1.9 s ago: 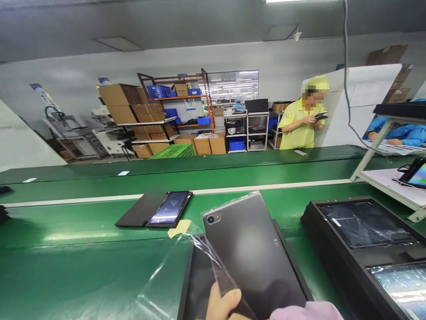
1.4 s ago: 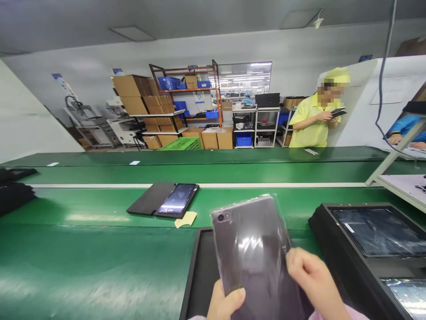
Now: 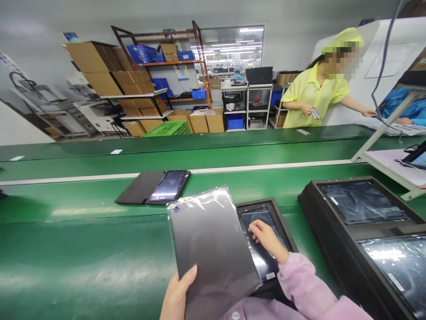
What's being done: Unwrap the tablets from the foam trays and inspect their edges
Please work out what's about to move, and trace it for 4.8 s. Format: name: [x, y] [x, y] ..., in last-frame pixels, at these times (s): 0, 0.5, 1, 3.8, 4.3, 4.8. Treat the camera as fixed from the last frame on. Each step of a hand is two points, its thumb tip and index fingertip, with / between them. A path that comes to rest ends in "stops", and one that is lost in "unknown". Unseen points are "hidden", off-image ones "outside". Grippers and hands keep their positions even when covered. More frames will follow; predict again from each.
grey tablet in clear film: [212, 253] [231, 243] [249, 240] hidden hidden hidden
left hand: [201, 264]/[202, 258] [224, 258]/[221, 251] [229, 269]/[230, 262] unknown
right hand: [250, 226]/[248, 229] [247, 237]/[255, 250] [215, 278]/[210, 306] outside outside unknown

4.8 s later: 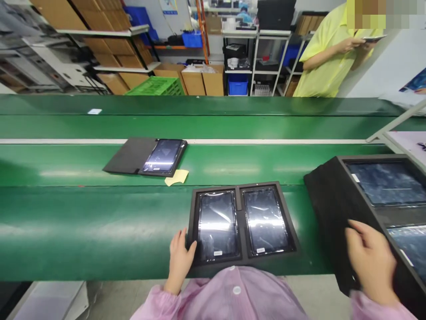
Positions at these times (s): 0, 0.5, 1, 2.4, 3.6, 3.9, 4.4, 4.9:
left hand: [193, 239]/[187, 229] [201, 260]/[207, 242] [205, 261]/[205, 263] [206, 265]/[209, 254] [233, 206]/[228, 195] [228, 207]/[223, 198] [247, 218]/[240, 209] [244, 216]/[243, 206]

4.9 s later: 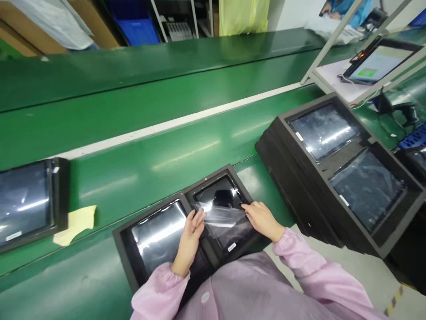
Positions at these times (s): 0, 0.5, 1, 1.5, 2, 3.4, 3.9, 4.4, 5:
grey tablet in clear film: [162, 244] [162, 244] [162, 244] [162, 244] hidden outside [145, 292] [166, 235] [157, 277]
grey tablet in clear film: [223, 213] [223, 213] [223, 213] [215, 226] [178, 243] [129, 316] [151, 274] [176, 225] [171, 263]
left hand: [202, 223]/[198, 210] [200, 234]/[208, 216] [210, 215]/[208, 219] [194, 235]/[191, 234] [154, 257]/[145, 247] outside outside/[129, 287] [147, 229]/[146, 213] [125, 230]/[128, 218]
right hand: [249, 214]/[240, 206] [232, 186]/[233, 184] [270, 215]/[270, 211] [231, 218]/[233, 207] [180, 227]/[188, 230] outside/[138, 305] [171, 273]/[167, 255] [173, 254]/[170, 226] [130, 231]/[128, 219]

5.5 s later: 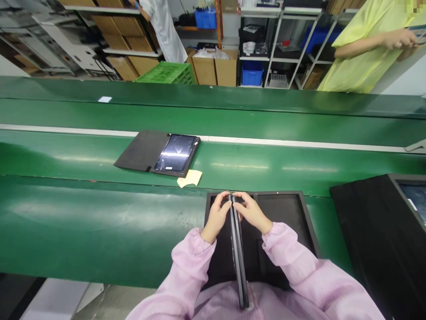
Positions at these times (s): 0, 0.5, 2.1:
right hand: [233, 203]/[231, 196] [233, 203]/[232, 196] [245, 237]/[240, 211]

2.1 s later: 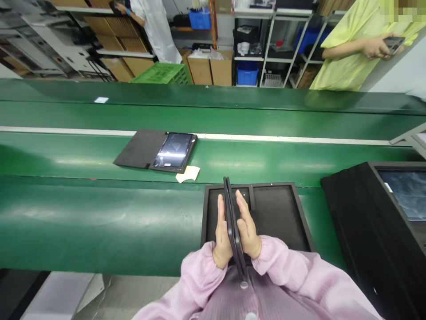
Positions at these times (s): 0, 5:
right hand: [239, 219]/[235, 197] [330, 312]/outside

